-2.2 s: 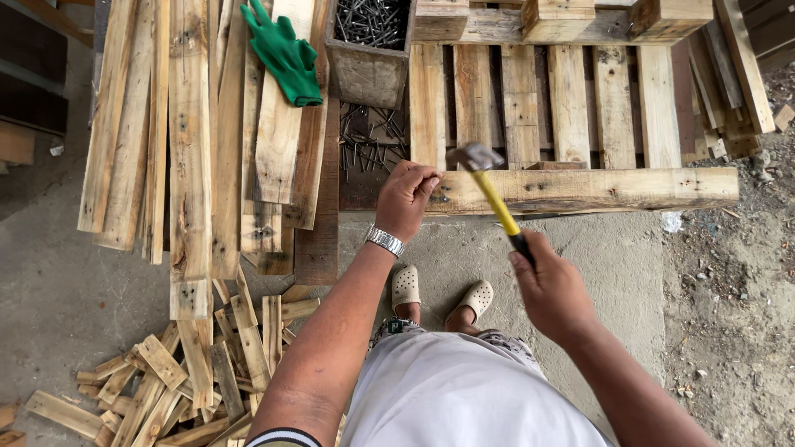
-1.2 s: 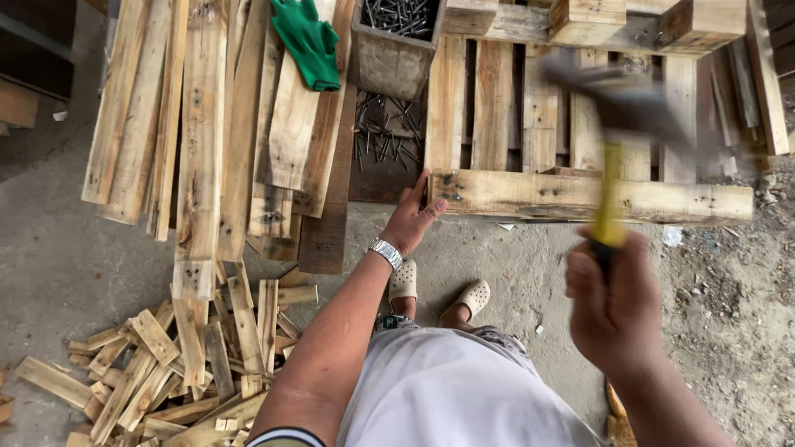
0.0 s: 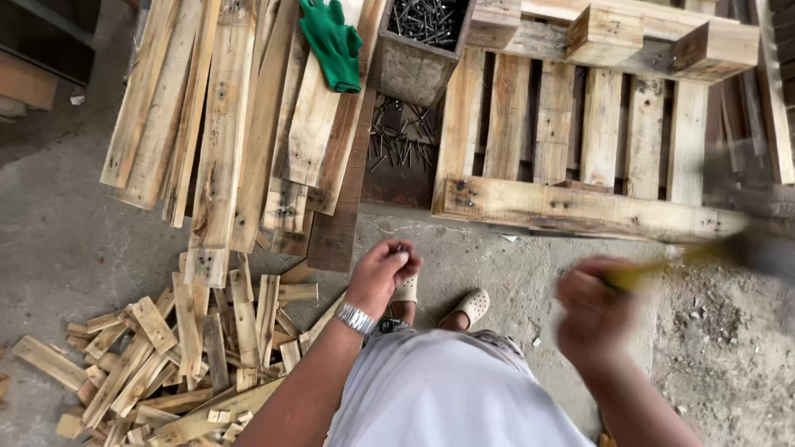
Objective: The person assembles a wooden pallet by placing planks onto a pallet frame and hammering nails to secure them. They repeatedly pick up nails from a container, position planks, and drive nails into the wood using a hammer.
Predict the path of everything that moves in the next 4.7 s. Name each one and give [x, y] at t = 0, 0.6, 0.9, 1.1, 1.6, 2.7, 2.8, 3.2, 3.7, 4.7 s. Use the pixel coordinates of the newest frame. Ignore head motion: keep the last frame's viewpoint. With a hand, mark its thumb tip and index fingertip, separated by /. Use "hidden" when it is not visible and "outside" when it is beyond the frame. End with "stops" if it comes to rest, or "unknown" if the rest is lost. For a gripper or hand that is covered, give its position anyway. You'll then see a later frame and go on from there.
claw hammer with yellow and black handle: [689, 261] [559, 200] [523, 199] [628, 256] [497, 201] [594, 292] [616, 295] [643, 263] [646, 252] [712, 252]
left hand: [403, 256]/[410, 248] [401, 234]/[402, 232] [397, 231]/[398, 231] [395, 217]/[397, 216] [395, 217]/[397, 215] [571, 201]/[568, 198] [594, 208]/[592, 203] [587, 210]/[586, 203] [588, 212]/[583, 206] [566, 192]/[572, 185]
right hand: [554, 257]/[556, 258] [550, 268]/[555, 259] [546, 263]/[548, 263] [552, 262]/[551, 259] [522, 268]/[523, 263] [581, 340]/[581, 345] [600, 341]/[599, 346] [648, 315]/[645, 312] [666, 304]/[668, 297] [710, 311]/[713, 304]

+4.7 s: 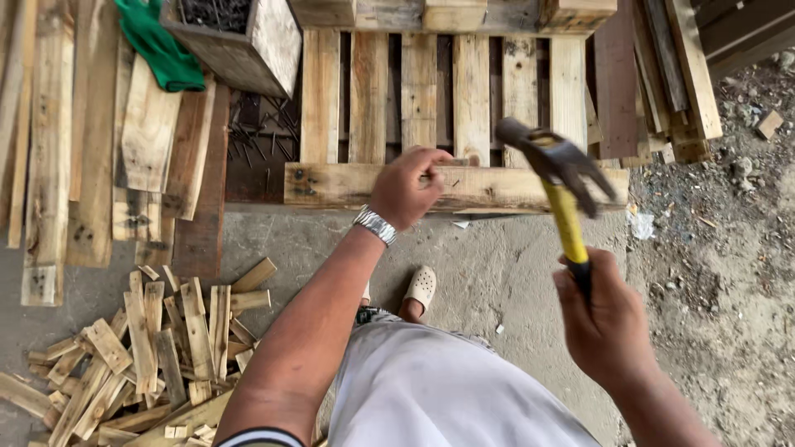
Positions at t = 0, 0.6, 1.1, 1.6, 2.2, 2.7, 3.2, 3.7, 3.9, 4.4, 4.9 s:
claw hammer with yellow and black handle: [566, 217] [733, 240] [666, 263] [514, 216] [724, 283] [484, 219] [504, 212] [498, 219] stops
left hand: [433, 169]/[439, 161] [385, 140]/[374, 157] [384, 138]/[375, 156] [369, 136]/[364, 135] [355, 127]/[354, 112] [336, 121]/[330, 103] [345, 125]/[346, 125] [433, 168]/[429, 161] [426, 169]/[422, 165] [413, 166]/[420, 169] [430, 170]/[428, 167]
right hand: [565, 281]/[573, 274] [601, 273]/[592, 266] [570, 272]/[568, 280] [541, 268]/[544, 272] [557, 251]/[550, 244] [525, 263]/[527, 262] [522, 264]/[527, 273] [508, 266]/[507, 277] [509, 262]/[508, 271] [502, 261]/[497, 272] [509, 260]/[500, 268]

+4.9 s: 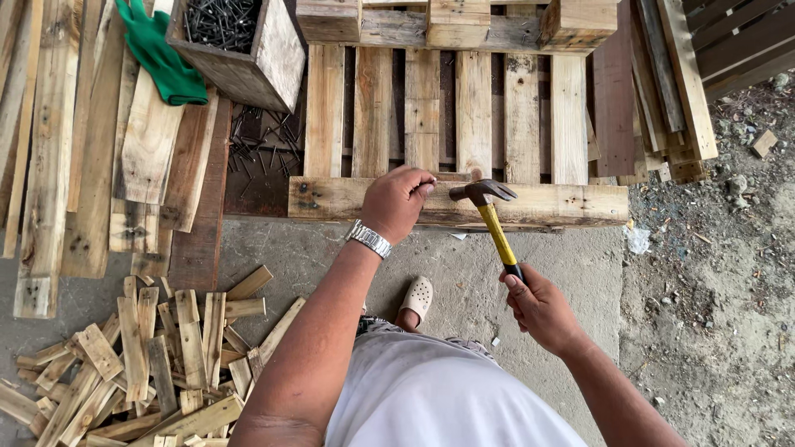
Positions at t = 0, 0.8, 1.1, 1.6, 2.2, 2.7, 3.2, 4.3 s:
claw hammer with yellow and black handle: [496, 231] [489, 218] [537, 229] [483, 232] [505, 229] [519, 289] [517, 317] [497, 253]
handful of dark steel nails: [250, 153] [250, 153] [250, 153] [250, 153] [250, 153] [250, 153] [260, 140] [264, 156]
left hand: [432, 185]/[430, 182] [436, 190]/[439, 187] [437, 191]/[439, 188] [400, 163]/[410, 160] [367, 145]/[373, 139] [271, 186]/[259, 181] [290, 146]/[281, 163] [292, 175]/[283, 166]
right hand: [510, 277]/[500, 284] [511, 265]/[515, 266] [520, 269]/[522, 267] [504, 273]/[510, 276] [509, 286]/[509, 296] [511, 333]/[501, 340] [504, 364]/[497, 366] [478, 294]/[482, 298]

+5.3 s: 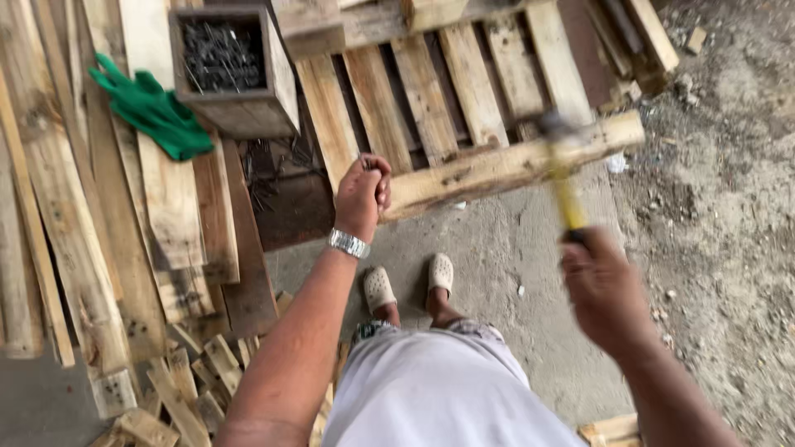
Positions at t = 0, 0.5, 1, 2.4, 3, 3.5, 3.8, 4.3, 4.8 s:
claw hammer with yellow and black handle: [565, 189] [782, 233] [520, 210] [641, 201] [656, 171] [628, 171] outside [638, 171] [643, 153]
handful of dark steel nails: [374, 175] [379, 174] [378, 172] [602, 127] [592, 136] [534, 124] [499, 127] stops
left hand: [377, 167]/[386, 170] [380, 169]/[392, 172] [378, 165]/[389, 172] [582, 133]/[581, 130] [577, 142]/[572, 140] [517, 125]/[521, 118] [483, 133]/[485, 126] stops
right hand: [574, 252]/[567, 255] [622, 239]/[600, 243] [531, 239]/[536, 250] [648, 245]/[639, 253] [669, 209]/[663, 208] [662, 207]/[661, 210] [731, 194]/[723, 195] [670, 206]/[665, 214] [664, 205]/[657, 213]

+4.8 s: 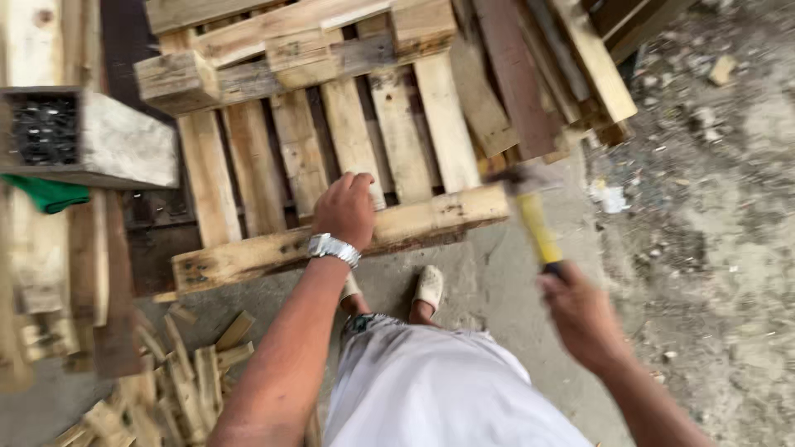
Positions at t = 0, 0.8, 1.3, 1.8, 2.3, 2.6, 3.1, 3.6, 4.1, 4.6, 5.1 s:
claw hammer with yellow and black handle: [535, 223] [563, 243] [510, 265] [514, 295] [518, 295] [502, 271] [498, 258] [515, 268] [562, 262] [573, 235] [555, 206]
pale wooden plank with reddish grain: [286, 24] [286, 24] [286, 24] [342, 16] outside [318, 60] [301, 63] [304, 56] [294, 58] stops
handful of dark steel nails: [359, 191] [357, 190] [357, 200] hidden hidden hidden hidden hidden hidden [373, 198] [410, 176]
left hand: [368, 190]/[370, 179] [359, 187]/[362, 174] [357, 198]/[365, 182] [294, 34]/[285, 15] [254, 40]/[238, 5] [238, 102]/[221, 51] [306, 86]/[280, 23] [433, 59]/[408, 22] [380, 36]/[367, 20] [365, 179]/[369, 169] [400, 160]/[402, 154]
right hand: [550, 285]/[548, 292] [551, 278]/[559, 278] [526, 295]/[541, 297] [513, 328]/[524, 328] [514, 326]/[522, 330] [505, 299]/[515, 304] [499, 288]/[513, 299] [518, 296]/[526, 306] [573, 291]/[580, 302] [583, 255]/[596, 263] [564, 228]/[575, 233]

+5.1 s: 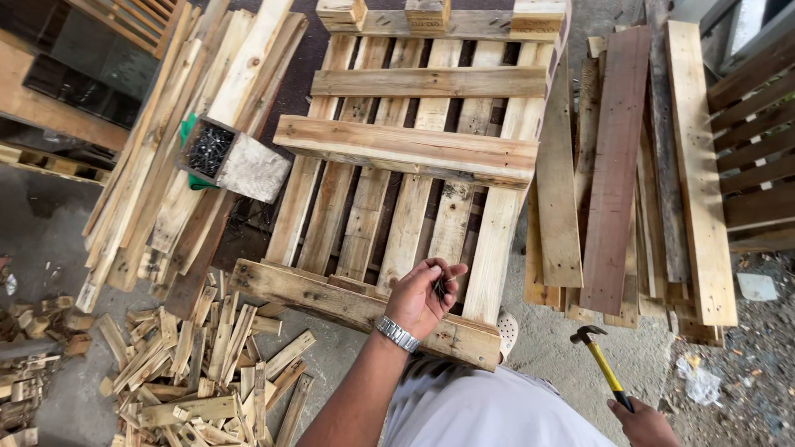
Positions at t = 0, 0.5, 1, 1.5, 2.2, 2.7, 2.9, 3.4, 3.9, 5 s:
claw hammer with yellow and black handle: [604, 366] [616, 399] [612, 296] [590, 203] [606, 217] [593, 240] [568, 234] [576, 207] [583, 209] [613, 213]
handful of dark steel nails: [439, 286] [478, 200] [519, 169] [523, 177] hidden hidden hidden hidden hidden hidden
left hand: [437, 269]/[441, 264] [486, 195]/[495, 195] [530, 166]/[535, 166] [535, 175]/[537, 172] [532, 185]/[530, 156] [508, 201]/[515, 145] [508, 200]/[515, 146] [517, 198]/[522, 145] stops
right hand: [601, 395]/[615, 407] [614, 435]/outside [609, 340]/[615, 350] [595, 249]/[603, 250] [603, 269]/[608, 275] [582, 279]/[572, 284] [567, 270]/[557, 277] [595, 253]/[600, 258] [604, 257]/[607, 268] [616, 249]/[618, 255]

